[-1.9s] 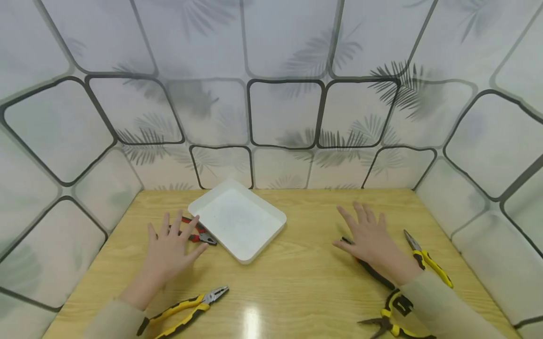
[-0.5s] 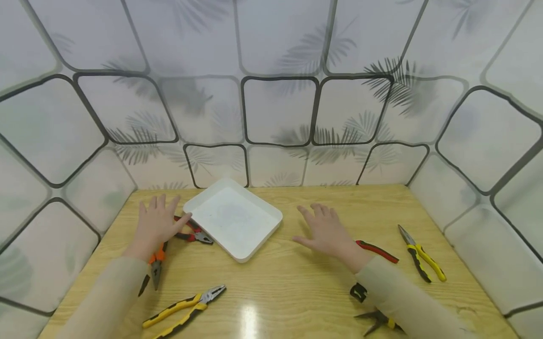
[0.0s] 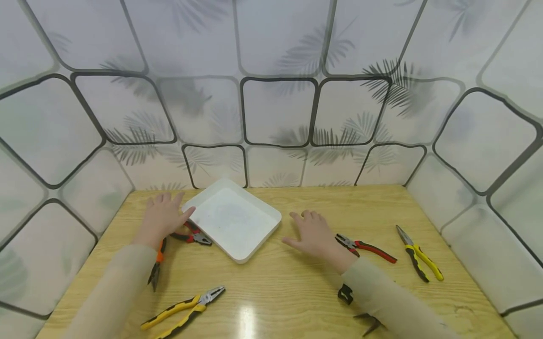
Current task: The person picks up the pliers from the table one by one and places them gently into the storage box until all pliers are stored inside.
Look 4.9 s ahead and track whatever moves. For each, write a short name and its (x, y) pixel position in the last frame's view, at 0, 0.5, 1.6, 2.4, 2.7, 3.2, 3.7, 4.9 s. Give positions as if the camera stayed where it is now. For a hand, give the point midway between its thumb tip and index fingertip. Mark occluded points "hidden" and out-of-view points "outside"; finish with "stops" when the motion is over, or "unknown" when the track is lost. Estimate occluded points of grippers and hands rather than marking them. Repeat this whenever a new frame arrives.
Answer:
white plastic tray: (232, 219) (232, 219) (234, 219) (241, 219) (243, 219) (249, 220) (255, 222) (267, 229)
left hand: (189, 200) (191, 202) (192, 206) (198, 211) (202, 212) (207, 214) (210, 220) (219, 232)
right hand: (286, 226) (279, 228) (277, 229) (287, 225) (290, 224) (296, 222) (303, 220) (313, 218)

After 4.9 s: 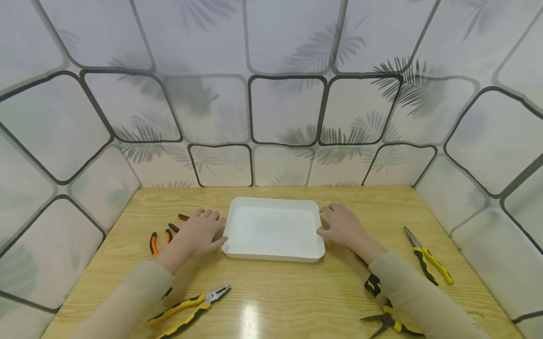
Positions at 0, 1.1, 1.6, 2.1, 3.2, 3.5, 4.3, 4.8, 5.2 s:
left hand: (225, 232) (229, 240) (232, 242) (231, 242) (219, 230) (213, 226) (200, 224) (198, 228) (196, 228)
right hand: (320, 219) (324, 223) (327, 224) stops

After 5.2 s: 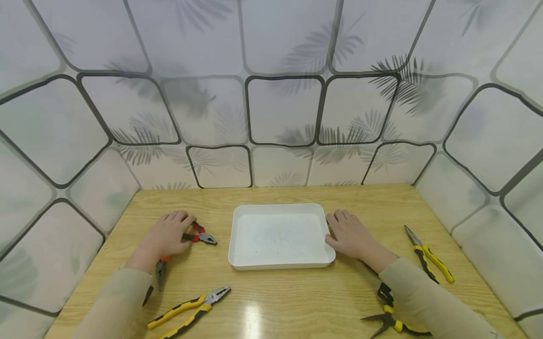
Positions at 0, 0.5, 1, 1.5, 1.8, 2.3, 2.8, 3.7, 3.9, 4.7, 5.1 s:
red and black combination pliers: (194, 234) (196, 234) (196, 233) (195, 234) (195, 234) (195, 232) (197, 226) (208, 221) (211, 221) (223, 222) (231, 223)
left hand: (195, 230) (195, 230) (197, 232) (195, 233) (195, 233) (195, 229) (196, 227) (207, 221) (210, 221) (222, 223) (230, 223)

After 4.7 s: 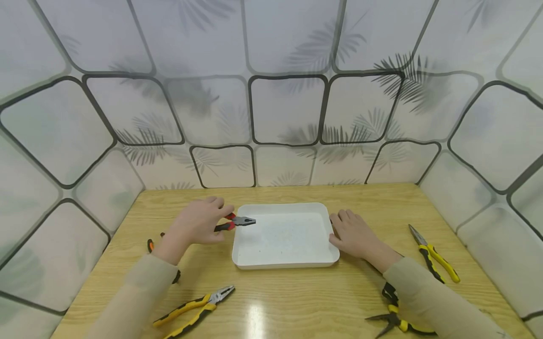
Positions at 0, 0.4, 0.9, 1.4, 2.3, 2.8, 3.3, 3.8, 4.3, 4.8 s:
red and black combination pliers: (227, 221) (235, 222) (247, 224) (256, 228) (269, 235) (273, 240) (275, 245) (275, 247) stops
left hand: (225, 222) (234, 223) (244, 225) (254, 228) (267, 235) (273, 241) (275, 246) (277, 247) (277, 245) (276, 243)

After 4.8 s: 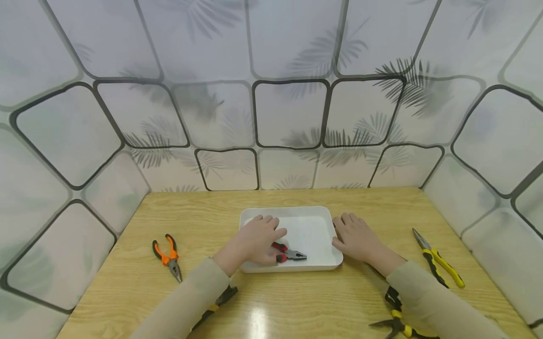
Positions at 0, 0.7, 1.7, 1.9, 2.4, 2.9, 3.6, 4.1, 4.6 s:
left hand: (279, 244) (273, 244) (261, 240) (258, 239) (252, 236) (240, 234) (228, 234) (218, 236) (209, 240)

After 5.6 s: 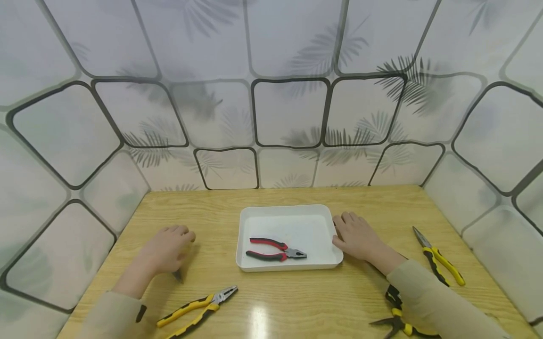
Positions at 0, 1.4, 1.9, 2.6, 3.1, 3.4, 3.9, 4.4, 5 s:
orange and black needle-nose pliers: (173, 266) (170, 257) (170, 257) (169, 257) (169, 258) (170, 259) (172, 259) (173, 256) (174, 248)
left hand: (189, 248) (174, 258) (172, 260) (171, 259) (173, 259) (172, 259) (177, 258) (178, 254) (178, 248)

